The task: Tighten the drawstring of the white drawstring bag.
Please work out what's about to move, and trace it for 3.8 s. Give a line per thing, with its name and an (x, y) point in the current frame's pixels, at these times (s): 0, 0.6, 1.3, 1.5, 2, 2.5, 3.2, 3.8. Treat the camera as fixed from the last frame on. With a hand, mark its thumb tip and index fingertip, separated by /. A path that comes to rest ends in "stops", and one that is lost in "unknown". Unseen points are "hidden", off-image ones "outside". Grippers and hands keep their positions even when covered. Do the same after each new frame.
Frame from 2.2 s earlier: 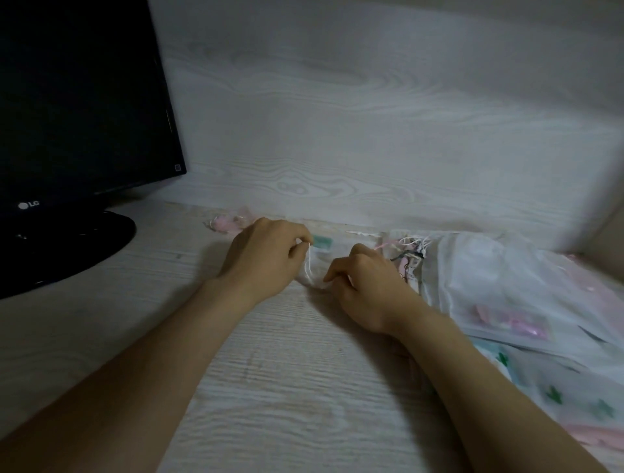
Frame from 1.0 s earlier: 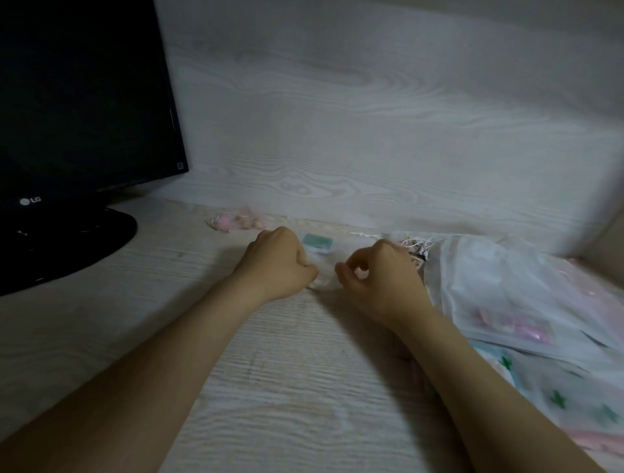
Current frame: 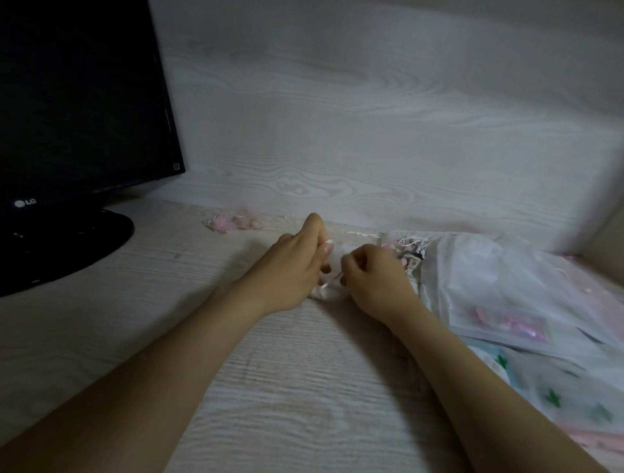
small translucent white drawstring bag: (331, 276) (326, 275) (331, 287) (327, 286) (315, 279) (322, 267) (316, 257) (307, 259)
left hand: (332, 242)/(322, 250) (330, 240)/(334, 245) (345, 259)/(348, 277) (337, 258)/(342, 266) (318, 239)/(328, 256) (309, 258)/(312, 244) (311, 224)/(305, 245) (287, 204)/(277, 213)
right hand: (348, 257)/(351, 277) (361, 218)/(349, 239) (367, 226)/(355, 220) (351, 238)/(361, 218) (316, 258)/(323, 250) (338, 253)/(329, 260) (341, 233)/(331, 241) (332, 239)/(320, 246)

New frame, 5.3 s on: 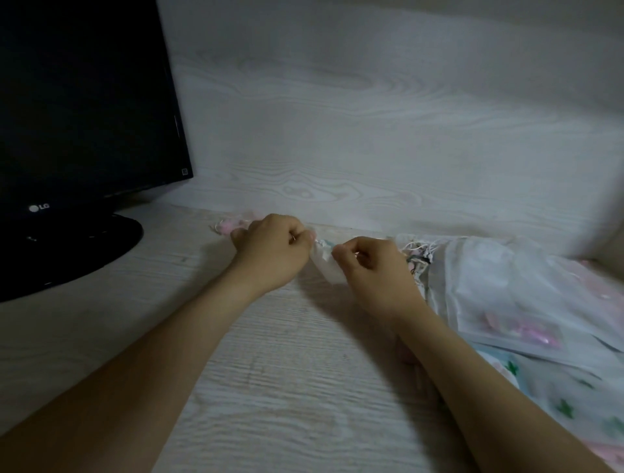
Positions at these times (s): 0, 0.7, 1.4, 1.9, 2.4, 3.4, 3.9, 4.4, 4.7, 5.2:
small translucent white drawstring bag: (328, 261) (331, 277) (336, 285) (335, 281) (343, 288) (331, 274) (339, 275) (342, 279) (341, 275) (335, 272)
left hand: (311, 228)/(302, 251) (312, 217)/(304, 230) (330, 240)/(325, 258) (335, 260)/(334, 269) (332, 279)/(335, 289) (322, 277)/(333, 277) (328, 254)/(326, 254) (339, 261)/(339, 244) (332, 249)/(332, 253) (308, 240)/(310, 255)
right hand: (335, 243)/(338, 264) (335, 256)/(336, 274) (334, 246)/(335, 258) (346, 252)/(342, 258) (354, 245)/(346, 236) (331, 269)/(323, 269) (335, 257)/(331, 264) (344, 252)/(338, 260) stops

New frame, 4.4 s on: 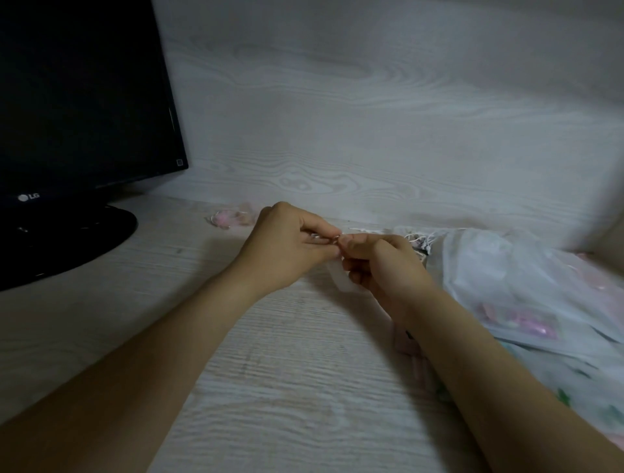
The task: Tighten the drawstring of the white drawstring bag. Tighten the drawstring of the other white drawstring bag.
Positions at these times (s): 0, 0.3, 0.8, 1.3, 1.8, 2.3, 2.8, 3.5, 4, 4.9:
small translucent white drawstring bag: (339, 270) (338, 266) (333, 263) (335, 268) (332, 264) (325, 252) (294, 223) (229, 217) (220, 212) (224, 222)
left hand: (336, 252)/(337, 235) (330, 240)/(330, 244) (305, 231)/(307, 246) (300, 232)/(303, 250) (283, 214)/(264, 240) (286, 226)/(285, 219) (254, 191)/(252, 203) (221, 223)/(232, 224) (246, 231)/(262, 231) (387, 265)/(377, 271)
right hand: (341, 243)/(335, 250) (341, 242)/(334, 247) (337, 243)/(336, 248) (331, 246)/(332, 248) (344, 259)/(336, 260) (342, 229)/(341, 235) (308, 194)/(327, 162) (259, 232)/(259, 216) (286, 210)/(274, 199) (448, 262)/(454, 225)

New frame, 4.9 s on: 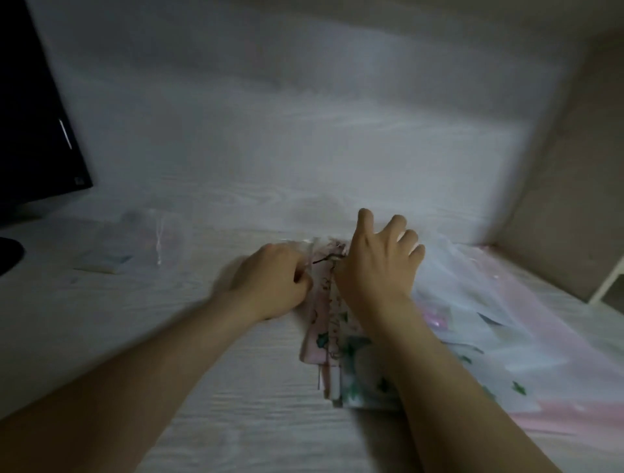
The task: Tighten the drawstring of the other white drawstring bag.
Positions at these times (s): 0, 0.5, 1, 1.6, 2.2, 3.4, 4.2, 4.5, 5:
small translucent white drawstring bag: (450, 276) (450, 276) (450, 276) (451, 268) (407, 209) (248, 248) (246, 249) (245, 247) (244, 257)
left hand: (306, 275)/(294, 282) (309, 285)/(309, 288) (309, 286)/(312, 292) (308, 287)/(310, 294) (306, 278)/(313, 285) (215, 254)/(215, 260) (158, 229)/(185, 230) (144, 222)/(172, 223) (148, 210)/(182, 219)
right hand: (361, 266)/(364, 230) (373, 257)/(362, 249) (403, 273)/(423, 234) (413, 277)/(415, 265) (416, 245)/(405, 236) (279, 225)/(279, 226) (300, 245)/(286, 273) (296, 229)/(301, 252) (310, 224)/(292, 230)

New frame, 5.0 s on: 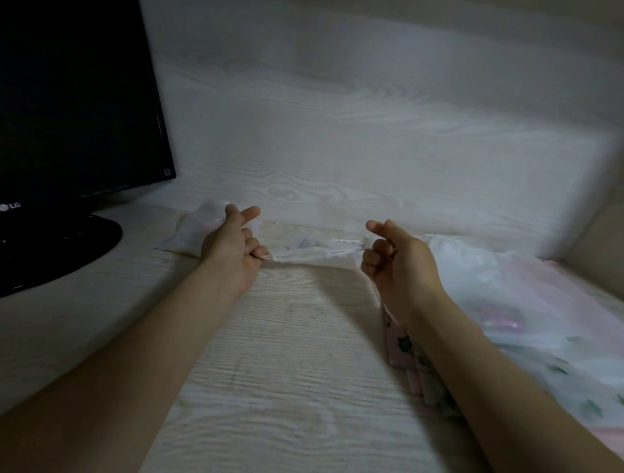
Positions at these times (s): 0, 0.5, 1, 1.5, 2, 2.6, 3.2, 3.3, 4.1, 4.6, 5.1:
small translucent white drawstring bag: (317, 252) (314, 250) (316, 256) (320, 259) (320, 260) (326, 255) (323, 272) (324, 273) (335, 299) stops
left hand: (233, 202)/(260, 212) (222, 211)/(238, 223) (224, 191)/(245, 223) (299, 222)/(264, 263) (300, 280)/(290, 284) (303, 244)/(302, 246) (310, 240)/(325, 217) (322, 243)/(329, 218) (345, 281)/(341, 215) (335, 273)/(335, 267) (335, 260)/(342, 278)
right hand: (385, 225)/(367, 230) (351, 243)/(381, 277) (377, 246)/(393, 267) (340, 285)/(367, 286) (356, 255)/(353, 261) (356, 254)/(351, 249) (333, 289)/(339, 292) (331, 283)/(341, 288) (347, 252)/(338, 252) (351, 247)/(363, 249) (356, 239)/(353, 253)

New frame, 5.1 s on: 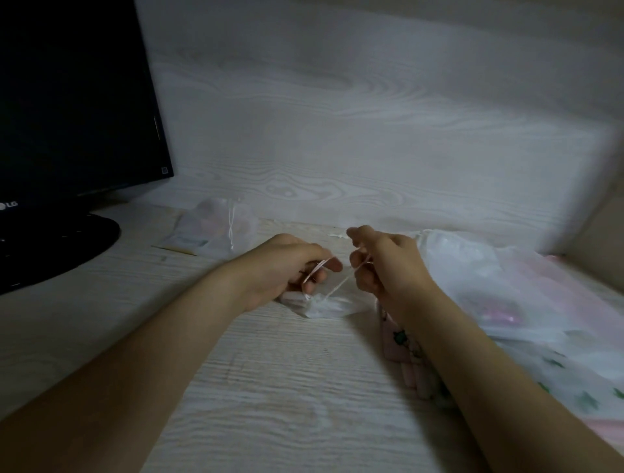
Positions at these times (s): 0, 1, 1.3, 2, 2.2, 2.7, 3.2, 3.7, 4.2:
small translucent white drawstring bag: (331, 295) (311, 292) (314, 289) (329, 264) (322, 260) (329, 262) (327, 259) (328, 272) (334, 275)
left hand: (331, 256)/(338, 273) (330, 257)/(330, 274) (322, 272)/(322, 271) (330, 255)/(326, 260) (305, 231)/(306, 255) (323, 253)/(323, 272) (313, 260)/(316, 266) (317, 241)/(314, 259) (312, 232)/(311, 250)
right hand: (352, 234)/(349, 249) (313, 267)/(317, 253) (328, 264)/(321, 266) (342, 243)/(335, 258) (343, 242)/(341, 261) (339, 238)/(327, 254) (344, 248)/(337, 253) (342, 256)/(330, 261) (337, 255)/(347, 268)

